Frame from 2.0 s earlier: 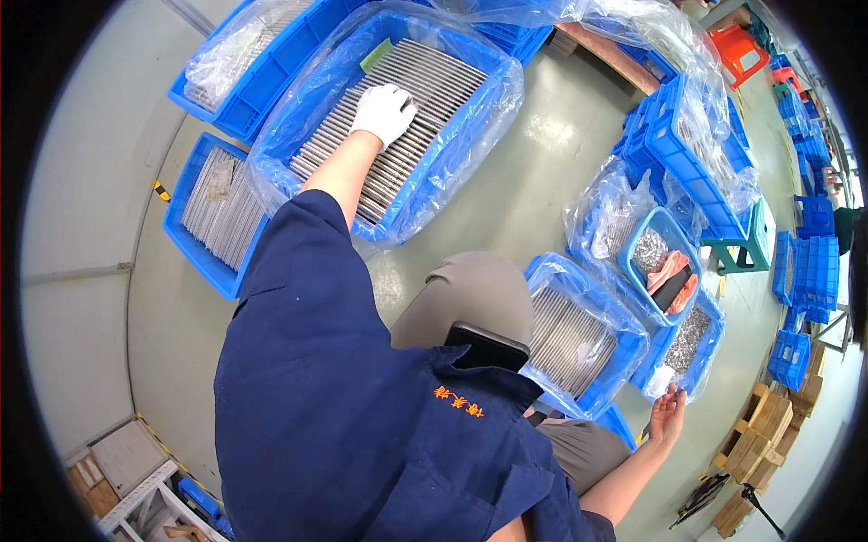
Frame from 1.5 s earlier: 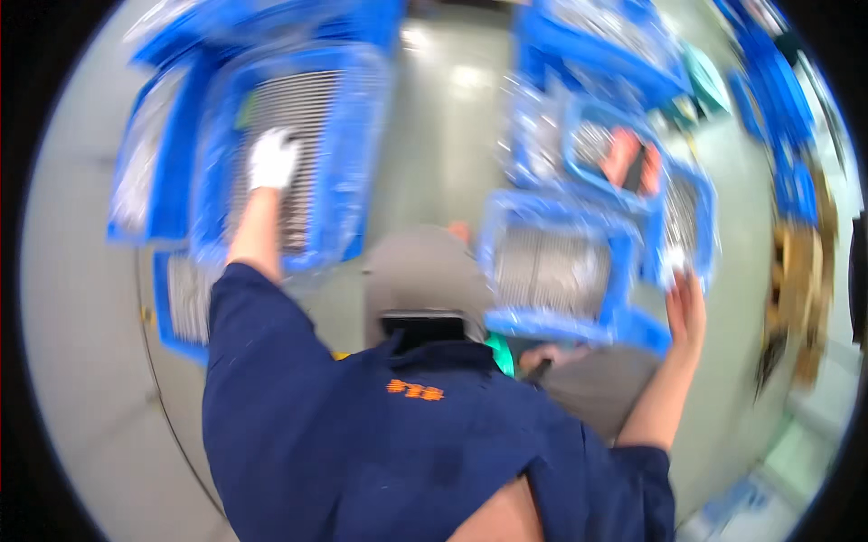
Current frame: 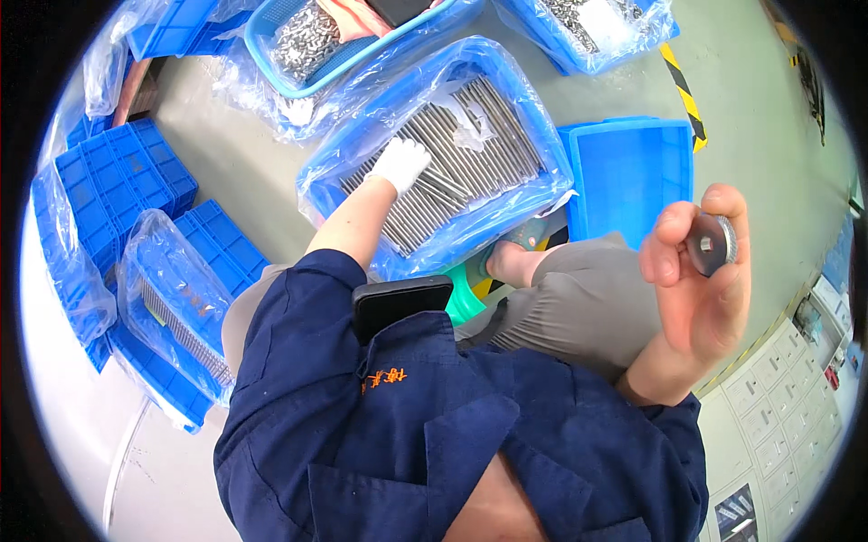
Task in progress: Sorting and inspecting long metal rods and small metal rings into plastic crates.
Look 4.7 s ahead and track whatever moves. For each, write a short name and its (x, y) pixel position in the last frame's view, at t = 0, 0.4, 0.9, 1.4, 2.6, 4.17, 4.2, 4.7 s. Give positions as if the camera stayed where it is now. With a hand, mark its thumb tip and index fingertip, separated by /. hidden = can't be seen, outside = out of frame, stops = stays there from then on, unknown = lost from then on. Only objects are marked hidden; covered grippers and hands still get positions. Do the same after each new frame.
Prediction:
bunch of long steel rods: (431, 176) (413, 198) (402, 184) (255, 143) (240, 140) (245, 167) (251, 155) (265, 137)
knurled metal ring gauge: (709, 243) (690, 233) (677, 201) hidden hidden hidden hidden hidden
left hand: (418, 166)/(421, 162) (409, 188)/(405, 191) (376, 190)/(374, 184) (288, 197)/(279, 169) (267, 176)/(260, 176) (287, 191)/(275, 168) (282, 194)/(270, 172) (290, 190)/(278, 168)
right hand: (738, 284)/(704, 181) (714, 273)/(684, 174) (695, 177)/(687, 174) (517, 266)/(513, 262) (531, 256)/(530, 260) (538, 246)/(543, 240) (537, 249)/(541, 244) (546, 253)/(554, 255)

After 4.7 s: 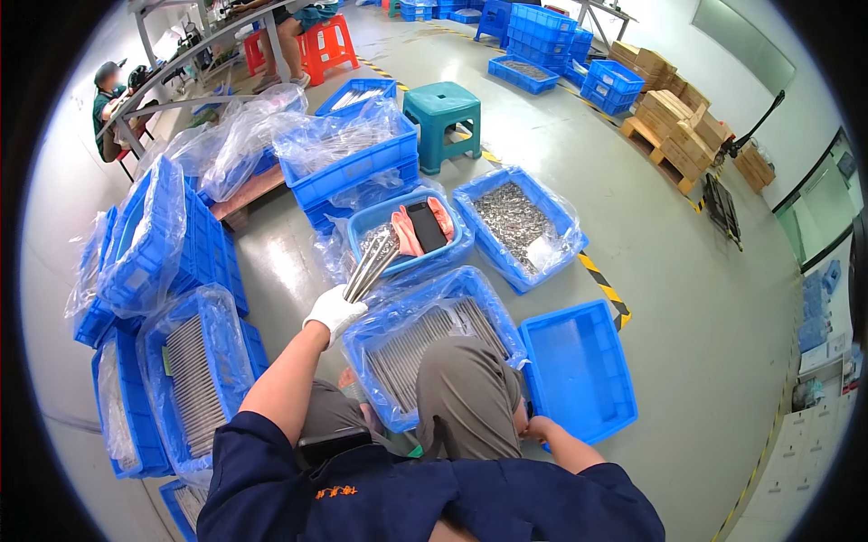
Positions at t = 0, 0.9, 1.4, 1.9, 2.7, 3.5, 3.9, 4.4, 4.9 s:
right hand: (522, 435)/(529, 438) (527, 435)/(524, 439) (517, 439)/(513, 439) (519, 436)/(519, 439) (516, 413)/(523, 423) (520, 417)/(510, 419) (521, 437)/(535, 439) (520, 432)/(526, 431) (512, 426)/(503, 423)

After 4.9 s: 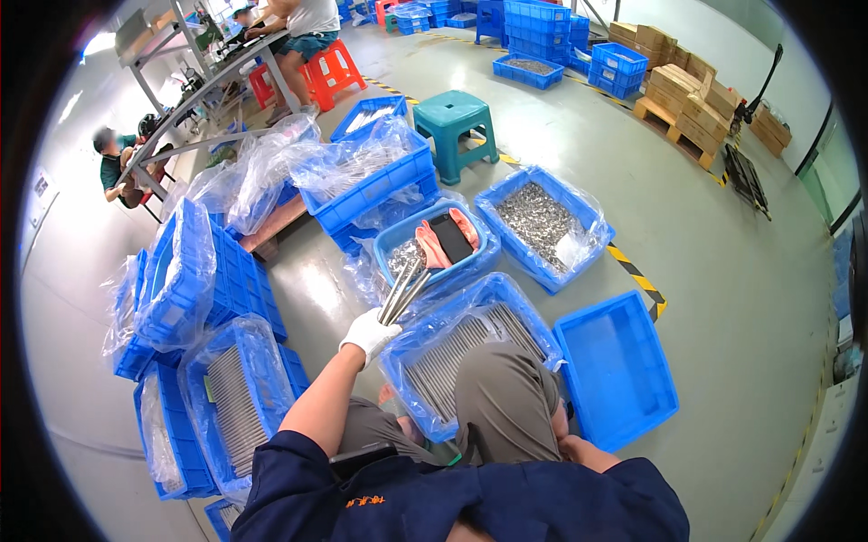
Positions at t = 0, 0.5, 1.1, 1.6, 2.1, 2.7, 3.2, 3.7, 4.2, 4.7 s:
bunch of long steel rods: (397, 298) (394, 300) (399, 296) (398, 297) (407, 292) (396, 284) (394, 281) (402, 278) (439, 345) (471, 412)
left hand: (400, 329)/(391, 319) (396, 331)/(387, 323) (401, 327)/(393, 318) (400, 329)/(390, 321) (408, 323)/(400, 316) (403, 316)/(396, 308) (401, 313)/(395, 305) (410, 310)/(406, 302) (453, 365)/(459, 362) (472, 430)/(495, 433)
right hand: (548, 429)/(539, 426) (541, 404)/(554, 407) (558, 442)/(567, 440) (560, 441)/(568, 439) (558, 441)/(557, 448) (551, 425)/(549, 432) (590, 432)/(586, 438) (570, 428)/(566, 434) (432, 324)/(421, 315) (459, 397)/(447, 397)

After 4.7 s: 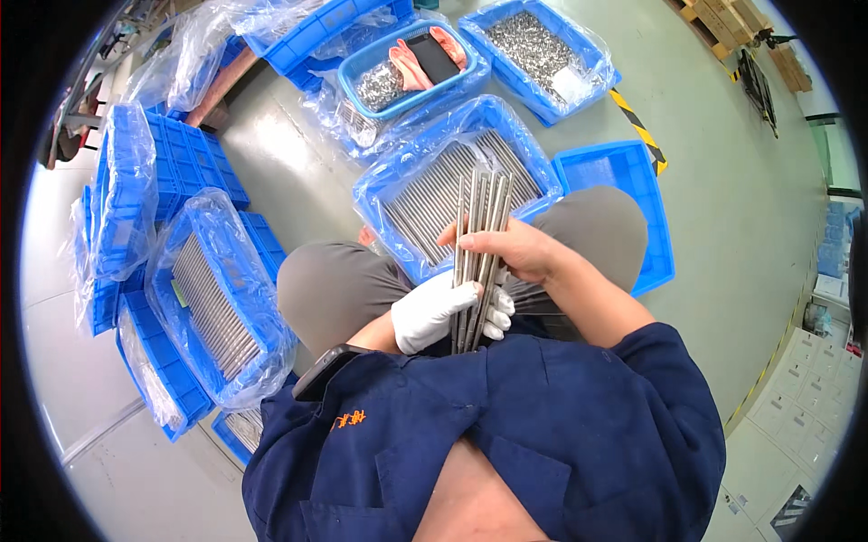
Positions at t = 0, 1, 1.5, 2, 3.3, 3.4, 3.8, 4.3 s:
bunch of long steel rods: (477, 257) (441, 250) (464, 199) (438, 187) (488, 257) (490, 250) (478, 160) (480, 114)
left hand: (483, 283)/(505, 284) (463, 271)/(475, 255) (465, 236)/(505, 247) (461, 187)/(480, 205) (503, 323)/(515, 312) (509, 308)/(515, 304) (494, 190)/(504, 198) (470, 163)/(494, 173)
right hand: (462, 239)/(445, 239) (530, 181)/(511, 180) (456, 146)/(424, 161) (539, 69)/(539, 88) (430, 194)/(425, 219) (436, 149)/(425, 170) (480, 116)/(440, 119) (466, 80)/(461, 89)

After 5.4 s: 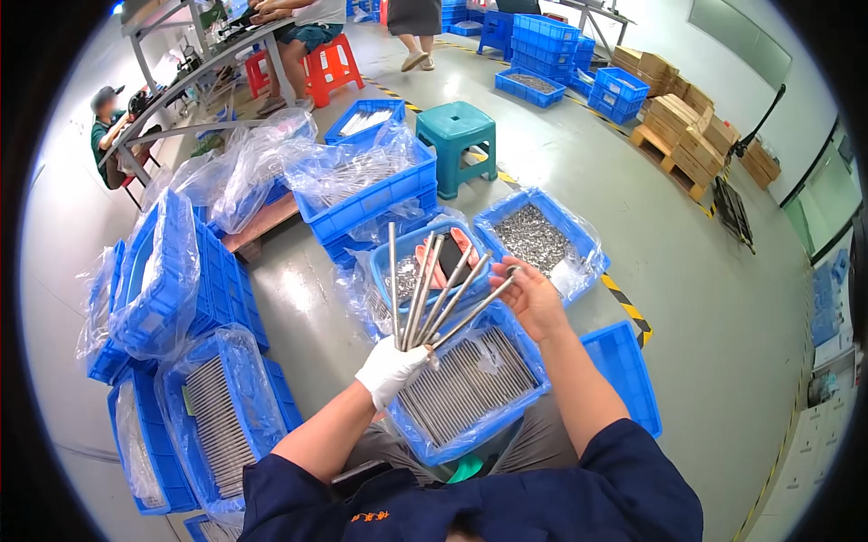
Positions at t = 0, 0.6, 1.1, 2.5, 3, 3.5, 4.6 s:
bunch of long steel rods: (425, 312) (427, 322) (427, 333) (426, 324) (413, 320) (441, 344) (456, 362)
knurled metal ring gauge: (513, 272) (509, 283) (507, 278) (513, 286) (457, 323) (505, 288) (493, 287)
left hand: (433, 344)/(434, 351) (430, 356)/(432, 355) (436, 362)/(441, 361) (421, 357)/(420, 361) (408, 346)/(409, 354) (427, 368)/(423, 378) (442, 376)/(438, 399)
right hand: (516, 269)/(504, 258) (508, 279)/(497, 265) (505, 275)/(496, 263) (516, 294)/(499, 279) (459, 334)/(450, 317) (507, 299)/(489, 280) (501, 285)/(486, 279)

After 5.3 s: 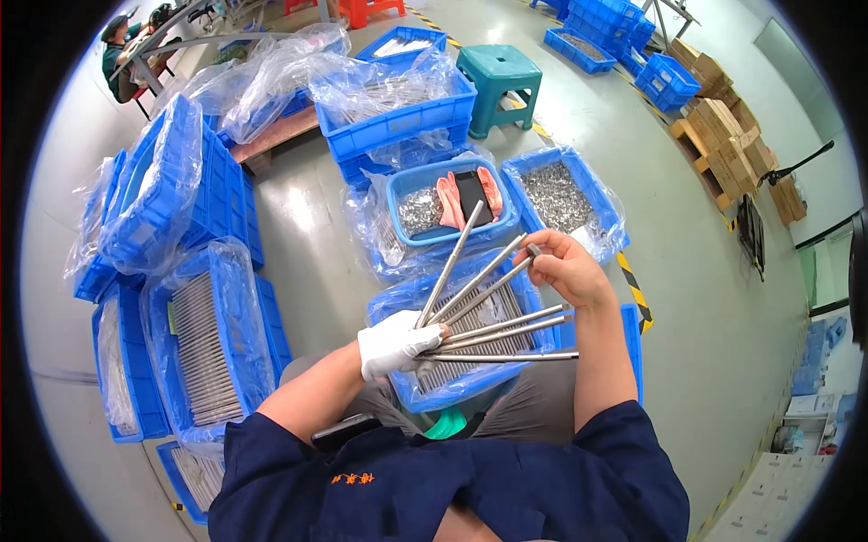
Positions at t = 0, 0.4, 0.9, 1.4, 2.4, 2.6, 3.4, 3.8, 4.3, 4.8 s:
bunch of long steel rods: (468, 309) (479, 307) (471, 297) (464, 299) (464, 306) (486, 346) (489, 364) (483, 348) (495, 346) (463, 290)
knurled metal ring gauge: (533, 252) (488, 278) (561, 222) (528, 243) (544, 217) (524, 231) (543, 248) (492, 282) (538, 244) (539, 239)
left hand: (453, 331)/(441, 354) (450, 319)/(441, 343) (445, 313)/(436, 333) (444, 319)/(434, 319) (442, 321)/(434, 328) (463, 352)/(444, 374) (468, 370)/(445, 394) (469, 355)/(448, 388) (474, 358)/(461, 387) (438, 331)/(462, 343)
right hand: (536, 262)/(524, 244) (496, 286)/(485, 263) (552, 231)/(538, 222) (529, 245)/(517, 235) (540, 223)/(526, 217) (534, 228)/(515, 220) (545, 259)/(526, 237) (501, 295)/(481, 277) (543, 247)/(523, 239) (544, 227)/(542, 221)

